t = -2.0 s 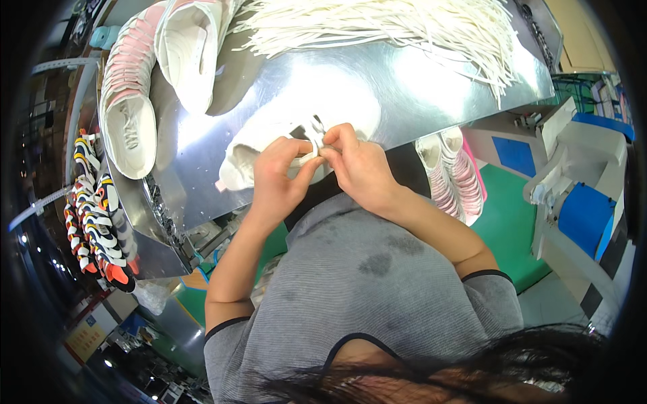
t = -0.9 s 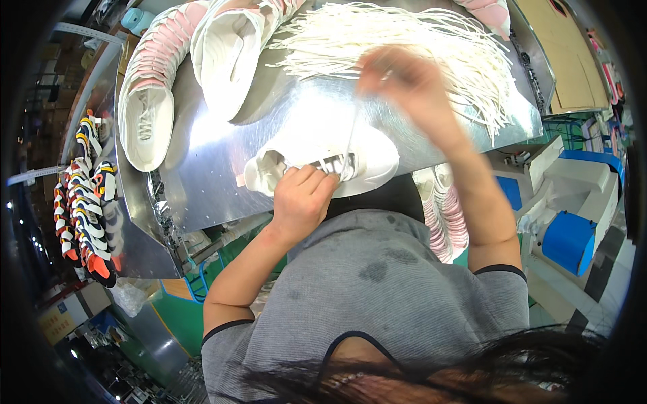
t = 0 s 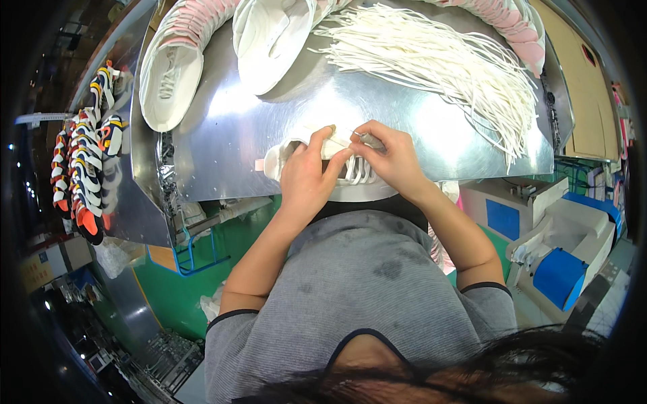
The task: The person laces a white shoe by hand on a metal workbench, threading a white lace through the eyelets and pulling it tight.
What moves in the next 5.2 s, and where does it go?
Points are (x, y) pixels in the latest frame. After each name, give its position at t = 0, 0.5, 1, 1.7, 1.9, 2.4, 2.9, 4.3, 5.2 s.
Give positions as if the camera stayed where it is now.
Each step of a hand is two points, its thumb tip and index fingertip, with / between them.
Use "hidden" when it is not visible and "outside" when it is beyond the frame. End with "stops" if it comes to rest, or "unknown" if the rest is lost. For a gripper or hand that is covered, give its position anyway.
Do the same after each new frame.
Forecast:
white shoe upper: (336, 162) (339, 159) (342, 161) (343, 160) (342, 160) (343, 160) (347, 160) (354, 148) (347, 146)
white shoelace: (354, 167) (360, 174) (351, 172) (361, 171) (360, 170) (359, 172) (367, 163) (366, 155) (360, 148)
small metal lacing hook: (368, 140) (375, 161) (373, 160) (370, 157) (370, 157) (366, 156) (394, 138) (397, 182) (378, 181)
left hand: (346, 154)/(329, 128) (350, 163)/(339, 136) (343, 164)/(341, 138) (343, 159)/(341, 134) (344, 159)/(342, 134) (345, 163)/(343, 137) (352, 161)/(341, 128) (340, 185)/(335, 145) (355, 170)/(345, 159)
right hand: (352, 146)/(353, 136) (375, 166)/(378, 161) (358, 166)/(362, 154) (378, 160)/(382, 160) (378, 160)/(383, 160) (373, 163)/(379, 159) (386, 146)/(390, 137) (383, 183)/(381, 178) (372, 183)/(379, 178)

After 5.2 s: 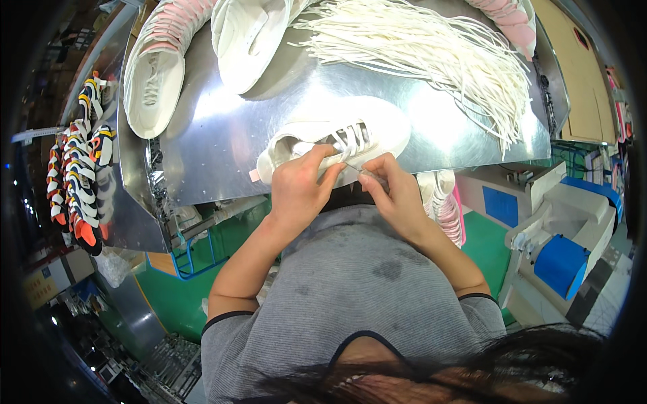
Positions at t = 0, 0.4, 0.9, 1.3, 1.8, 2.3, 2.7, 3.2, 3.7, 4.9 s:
white shoe upper: (334, 139) (338, 139) (341, 174) (341, 176) (335, 162) (332, 155) (336, 156) (337, 152) (337, 150) (333, 161)
white shoelace: (347, 141) (351, 144) (360, 183) (360, 185) (349, 169) (340, 163) (347, 168) (347, 163) (350, 163) (335, 174)
small metal lacing hook: (368, 175) (372, 156) (376, 134) (378, 135) (376, 149) (364, 177) (387, 179) (387, 141) (405, 131) (424, 144)
left hand: (343, 164)/(333, 153) (346, 181)/(347, 166) (332, 199)/(345, 193) (306, 201)/(315, 197) (335, 152)/(326, 153) (344, 135)/(332, 139) (355, 139)/(338, 139) (356, 125)/(342, 129) (348, 135)/(340, 129) (310, 168)/(326, 143)
right hand: (362, 176)/(369, 171) (354, 170)/(360, 170) (366, 139)/(369, 131) (369, 139)/(375, 135) (361, 155)/(362, 147) (358, 178)/(358, 174) (371, 184)/(375, 177) (375, 141)/(381, 139) (393, 133)/(397, 128) (394, 139)/(419, 140)

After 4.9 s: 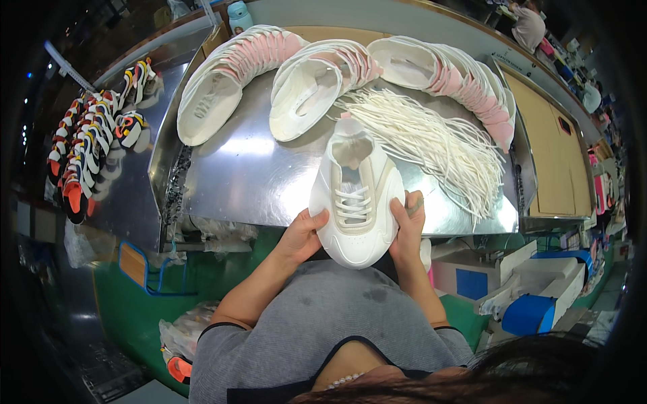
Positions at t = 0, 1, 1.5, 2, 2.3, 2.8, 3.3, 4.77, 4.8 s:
white shoe upper: (353, 197) (350, 218) (345, 226) (356, 216) (288, 197) (203, 98) (214, 90) stops
white shoelace: (352, 206) (349, 225) (339, 238) (364, 229) (306, 211) (205, 98) (213, 91) stops
white shoe upper: (304, 98) (304, 98) (304, 98) (304, 98) (304, 98) (304, 98) (301, 93) (297, 183) (297, 183)
small metal lacing hook: (411, 205) hidden hidden hidden hidden (375, 175) (377, 126) hidden hidden
left hand: (324, 209)/(337, 196) (309, 216)/(295, 191) (332, 236)/(321, 228) (311, 197)/(303, 173) (279, 193)/(285, 179) (228, 98)/(227, 81) (317, 114)/(313, 101) (292, 159)/(297, 172) (293, 152)/(299, 171)
right hand: (390, 199)/(408, 203) (384, 207)/(368, 199) (379, 217)/(365, 204) (395, 210)/(373, 201) (352, 200)/(346, 206) (365, 173)/(368, 166) (366, 123)/(369, 121) (320, 168)/(320, 171) (321, 168)/(321, 171)

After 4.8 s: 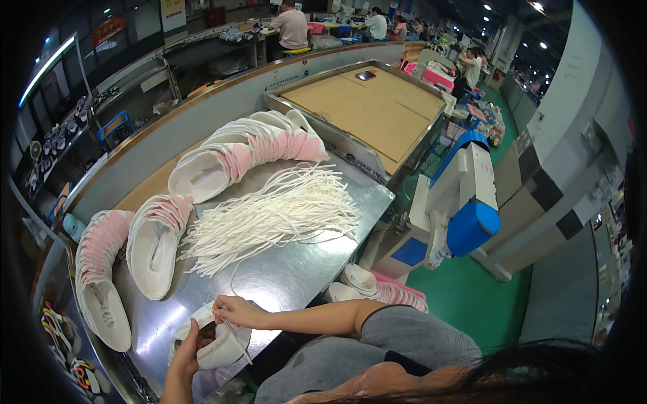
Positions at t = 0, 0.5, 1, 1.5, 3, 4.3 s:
white shoe upper: (212, 336) (208, 325) (211, 335) (215, 337) (202, 316) (212, 334)
white shoelace: (235, 328) (233, 322) (243, 332) (242, 336) (229, 321) (222, 305)
small metal lacing hook: hidden (230, 298) (240, 311) (247, 317) (239, 266) (235, 302)
left hand: (189, 318)/(207, 324) (202, 314)/(216, 306) (225, 324)/(232, 320) (229, 327)/(229, 319) (219, 335)/(214, 328) (229, 338)/(220, 329)
right hand: (215, 312)/(217, 314) (221, 309)/(222, 311) (234, 324)/(237, 326) (244, 323)/(243, 318) (229, 279)/(228, 266) (229, 316)/(228, 312)

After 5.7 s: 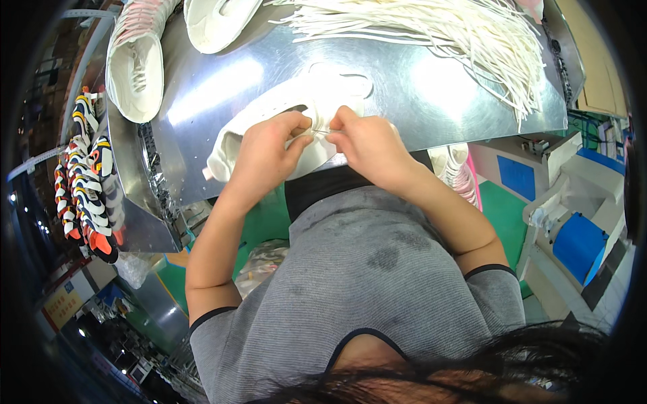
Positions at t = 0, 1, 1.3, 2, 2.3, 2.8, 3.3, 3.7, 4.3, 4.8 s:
white shoe upper: (283, 131) (275, 112) (281, 112) (308, 117) (329, 115) (322, 107) (316, 111) (310, 123) stops
white shoelace: (321, 113) (326, 145) (323, 138) (308, 128) (250, 120) (356, 124) (342, 117) (346, 125) (334, 121) (332, 116)
small metal lacing hook: (326, 132) (382, 86) (382, 87) (405, 90) (424, 89) (382, 99) (384, 98) (367, 98) (345, 107) (342, 106)
left hand: (310, 136)/(304, 129) (304, 125)/(309, 126) (308, 124)/(311, 127) (220, 117)/(218, 111) (139, 156)/(137, 155) (334, 97)/(333, 90) (305, 123)/(304, 112) (315, 106)/(324, 116) (319, 108)/(318, 102) (311, 108)/(308, 101)
right hand: (332, 137)/(339, 129) (345, 99)/(366, 82) (347, 96)/(367, 86) (378, 93)/(394, 92) (400, 94)/(413, 96) (356, 106)/(350, 95) (362, 93)/(360, 94) (343, 103)/(344, 101) (332, 106)/(340, 107) (332, 109)/(340, 105)

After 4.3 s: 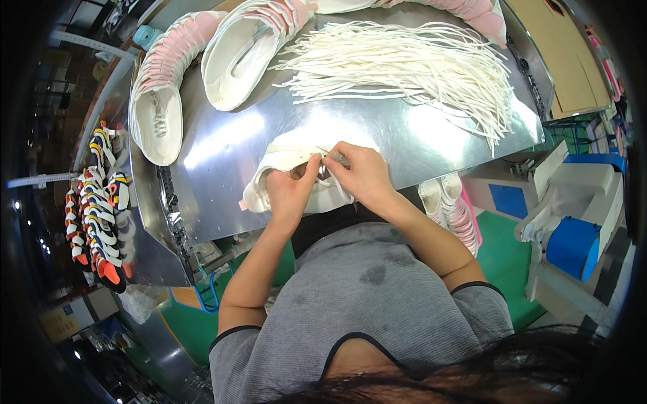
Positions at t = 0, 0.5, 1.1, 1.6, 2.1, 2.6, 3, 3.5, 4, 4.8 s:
white shoe upper: (311, 170) (309, 171) (307, 172) (302, 176) (306, 175) (312, 173) (312, 175) (313, 185) (307, 181) (314, 175)
white shoelace: (329, 170) (326, 166) (327, 166) (321, 176) (336, 177) (336, 181) (336, 178) (221, 214) (332, 175) (328, 172)
small metal lacing hook: (338, 158) (334, 157) hidden hidden hidden hidden hidden hidden (355, 150) hidden
left hand: (317, 159)/(315, 154) (309, 159)/(307, 154) (300, 163)/(310, 166) (302, 177)/(304, 167) (312, 170)/(315, 163) (318, 166)/(318, 156) (321, 165)/(316, 150) (97, 297)/(99, 306) (330, 199)/(320, 198) (329, 202)/(326, 188)
right hand: (326, 158)/(333, 158) (327, 160)/(333, 156) (327, 156)/(334, 154) (322, 166)/(328, 164) (328, 139)/(329, 136) (323, 137)/(327, 136) (324, 137)/(328, 136) (329, 131)/(335, 132) (353, 144)/(347, 136) (332, 191)/(337, 183)

